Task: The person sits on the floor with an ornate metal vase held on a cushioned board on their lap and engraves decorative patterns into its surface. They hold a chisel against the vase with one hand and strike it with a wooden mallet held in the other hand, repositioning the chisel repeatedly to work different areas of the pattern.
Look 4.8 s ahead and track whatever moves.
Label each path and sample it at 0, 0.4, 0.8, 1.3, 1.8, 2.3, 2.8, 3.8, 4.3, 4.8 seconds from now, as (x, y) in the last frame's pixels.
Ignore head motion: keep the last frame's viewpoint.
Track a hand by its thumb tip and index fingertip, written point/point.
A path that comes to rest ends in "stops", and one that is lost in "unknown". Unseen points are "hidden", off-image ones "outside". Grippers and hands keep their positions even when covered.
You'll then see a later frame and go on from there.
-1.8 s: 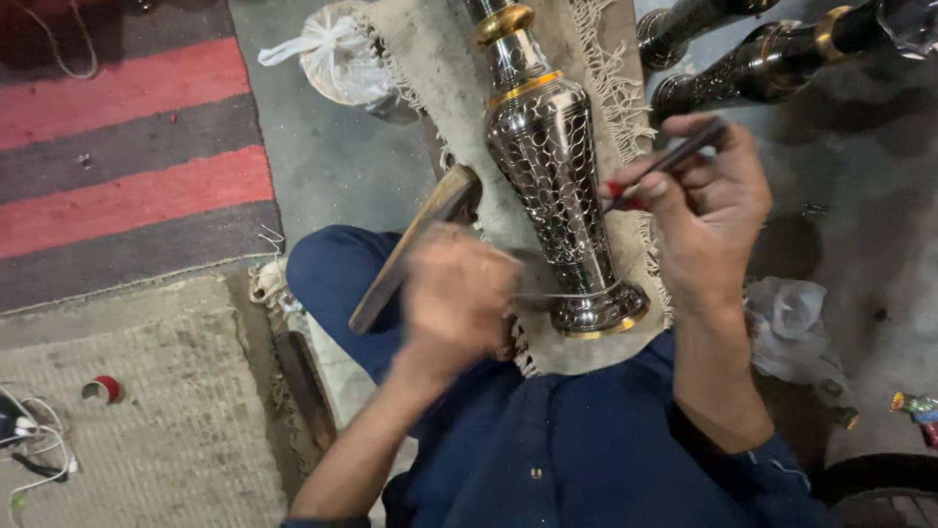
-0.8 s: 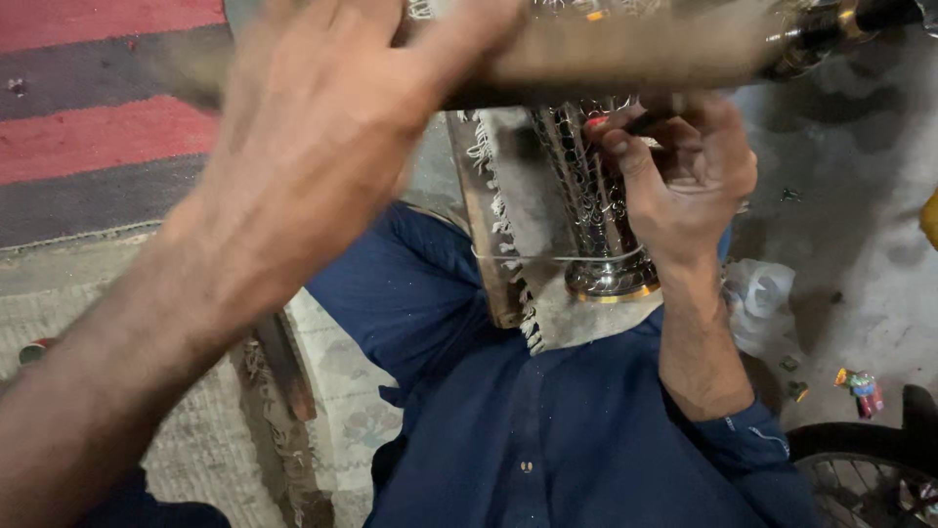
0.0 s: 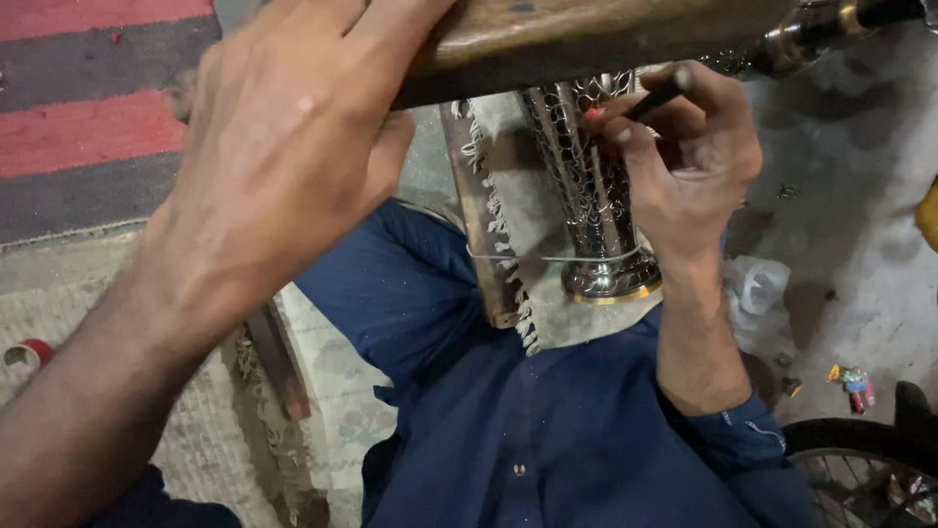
wooden mallet stick: (491, 47) (529, 39) (492, 37) (473, 35) (471, 50) (450, 44) (491, 22) (447, 14) (493, 18) outside
dark metal chisel: (649, 103) (648, 101) (650, 99) (648, 101) (650, 104) (662, 83) (673, 70) (658, 76) (647, 85) (645, 84)
left hand: (375, 101)/outside (394, 76)/(440, 16) (396, 52)/(429, 11) (371, 41)/(429, 25) (405, 74)/(436, 24) (427, 92)/(419, 29) (364, 22)/(385, 4) (392, 32)/(401, 1) (368, 20)/(393, 1) (346, 13)/(387, 4)
right hand: (630, 113)/(663, 77) (623, 109)/(658, 81) (623, 109)/(661, 74) (620, 110)/(654, 82) (621, 109)/(660, 79) (623, 99)/(672, 66) (631, 90)/(671, 61) (624, 89)/(667, 53) (620, 96)/(660, 58) (621, 96)/(657, 64)

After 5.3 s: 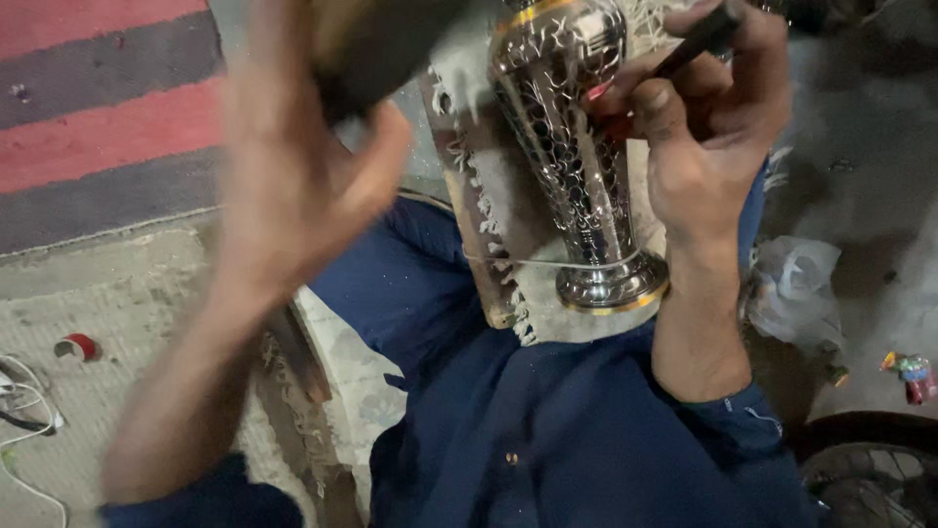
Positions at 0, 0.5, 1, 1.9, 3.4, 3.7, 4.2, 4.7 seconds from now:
wooden mallet stick: (374, 41) (425, 6) (451, 5) outside (353, 38) (352, 109) (412, 108) (357, 108)
dark metal chisel: (683, 53) (660, 85) (672, 72) (655, 83) (713, 69) (643, 112) (640, 114) (652, 104)
left hand: (384, 94)/outside (396, 66)/outside (373, 43)/(362, 10) (385, 31)/outside (411, 147)/(367, 26) (461, 187)/(427, 121) (381, 147)/(364, 106) (314, 116)/(304, 132)
right hand: (635, 81)/(676, 40) (625, 99)/(671, 67) (622, 100)/(670, 57) (623, 100)/(669, 59) (661, 101)/(716, 43) (612, 125)/(646, 93) (614, 122)/(655, 97) (619, 123)/(669, 62)

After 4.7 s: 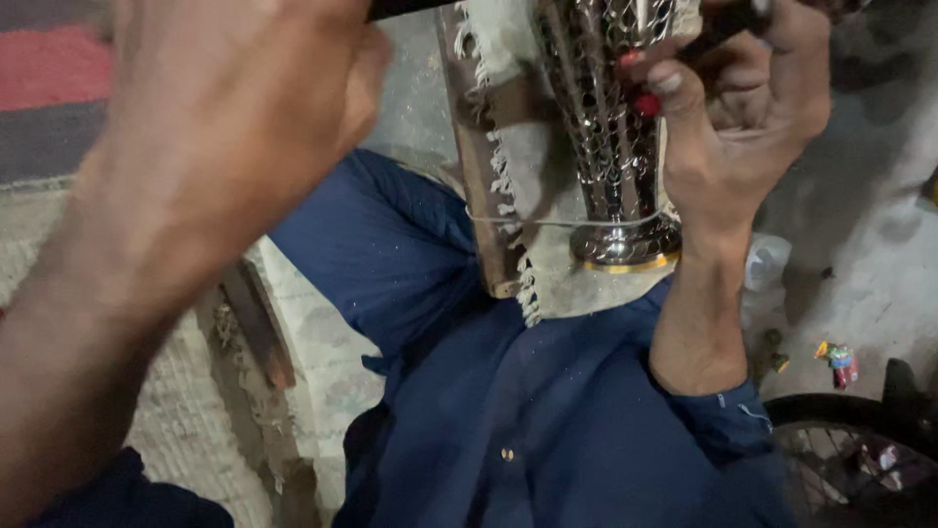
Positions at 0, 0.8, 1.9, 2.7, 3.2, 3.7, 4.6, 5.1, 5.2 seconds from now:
wooden mallet stick: (403, 6) hidden hidden (463, 60) (408, 76) (423, 66) (481, 59) (425, 74) (413, 77)
dark metal chisel: (706, 40) (702, 42) (714, 39) (660, 80) (679, 66) (682, 64) (678, 68) (691, 66) (707, 51)
left hand: (353, 9)/(339, 27) outside/(378, 23) (364, 20)/(367, 24) (401, 89)/(395, 69) (382, 107)/(372, 86) (388, 90)/(392, 87) (380, 69)/(399, 79) unknown
right hand: (667, 62)/outside (662, 62)/(722, 13) (668, 67)/(718, 6) (644, 104)/(666, 58) (652, 75)/(691, 35) (652, 84)/(697, 41) (655, 83)/(702, 40) (662, 70)/(697, 44) (664, 73)/(693, 41)

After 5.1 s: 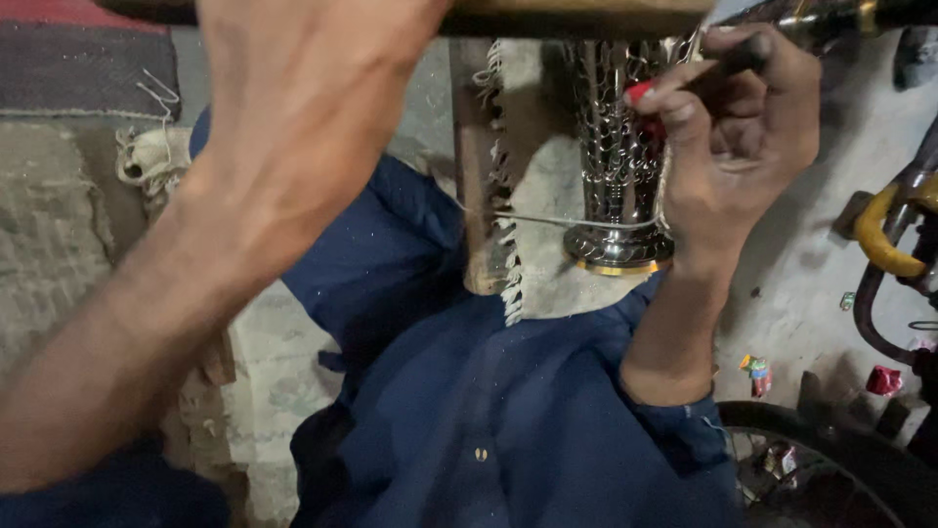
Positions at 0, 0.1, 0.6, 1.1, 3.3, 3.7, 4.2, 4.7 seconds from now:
wooden mallet stick: (459, 41) (447, 42) (449, 62) (434, 61) hidden (440, 116) (425, 95) (420, 80)
dark metal chisel: (712, 76) (732, 63) (677, 82) (692, 76) (684, 76) (686, 79) (667, 74) (665, 79)
right hand: (683, 77)/(722, 56) (686, 80)/(722, 51) (649, 97)/(683, 43) (664, 85)/(697, 43) (666, 88)/(699, 47) (670, 105)/(694, 67) (668, 105)/(683, 67) (660, 108)/(687, 62)

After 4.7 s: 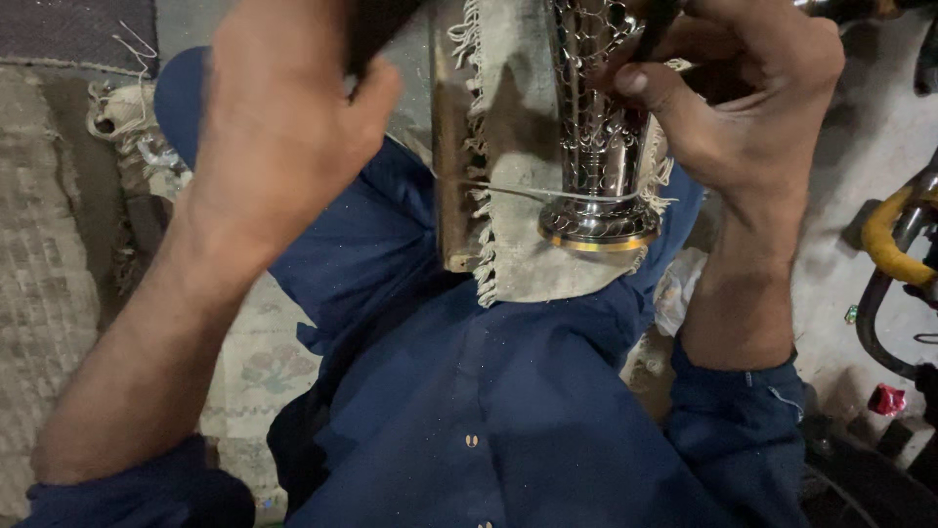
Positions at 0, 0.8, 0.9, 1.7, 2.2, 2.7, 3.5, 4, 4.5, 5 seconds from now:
wooden mallet stick: (381, 21) outside (434, 6) outside (361, 25) (391, 56) outside outside (281, 8) (259, 44)
dark metal chisel: (651, 35) (654, 30) (652, 32) (650, 35) (634, 43) hidden hidden hidden hidden (887, 125)
left hand: (334, 67)/(355, 12) (358, 42)/outside (349, 50)/outside (349, 38)/outside (362, 86)/(361, 17) (347, 150)/(339, 64) outside outside outside outside
right hand: (646, 70)/(673, 13) (644, 66)/(655, 23) (650, 68)/(658, 9) (645, 70)/(653, 27) (630, 87)/(653, 29) (748, 1)/(733, 10) (863, 176)/(820, 235) (724, 349)/(728, 368) (776, 366)/(793, 364) (896, 170)/(915, 110)

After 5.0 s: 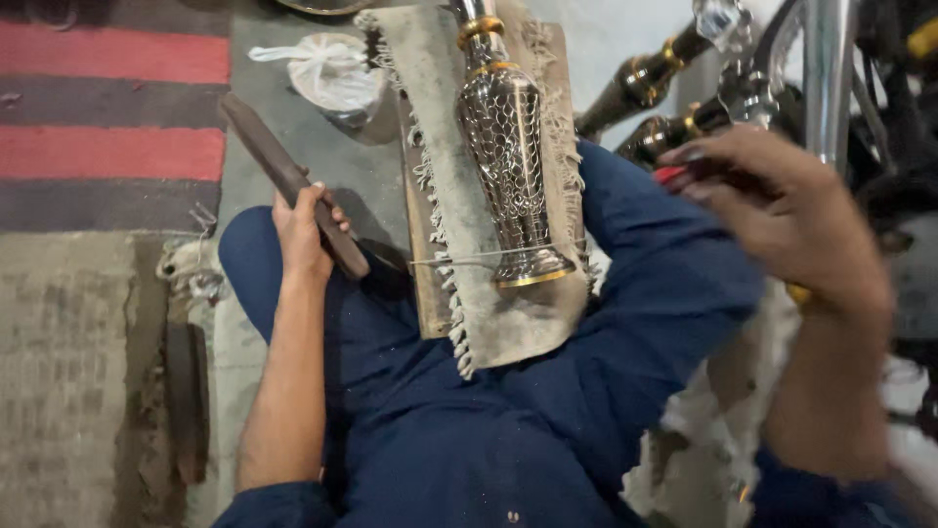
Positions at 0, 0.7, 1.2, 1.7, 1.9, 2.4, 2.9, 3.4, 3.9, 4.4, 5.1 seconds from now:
wooden mallet stick: (293, 183) (258, 163) (334, 140) (418, 161) (400, 148) (370, 133) (403, 128) (411, 140) (404, 139) (409, 123) (302, 129)
dark metal chisel: (680, 170) (542, 147) (521, 155) (512, 164) (505, 164) (509, 151) (513, 148) (516, 149) (521, 148) (525, 150) (586, 146)
left hand: (322, 155)/(304, 137) (388, 209)/(333, 162) (396, 216)/(375, 172) (377, 207)/(391, 121) (361, 219)/(389, 125) (367, 200)/(350, 133) (368, 183)/(378, 98) (360, 184)/(383, 108) (367, 184)/(391, 104) (367, 171)/(356, 75) (390, 191)/(353, 119)
right hand: (702, 195)/(688, 158) (541, 174)/(530, 144) (525, 179)/(512, 137) (517, 181)/(507, 137) (519, 188)/(499, 146) (513, 175)/(511, 131) (513, 177)/(510, 136) (519, 169)/(510, 125) (522, 174)/(514, 140) (526, 174)/(521, 142) (572, 151)/(593, 124)

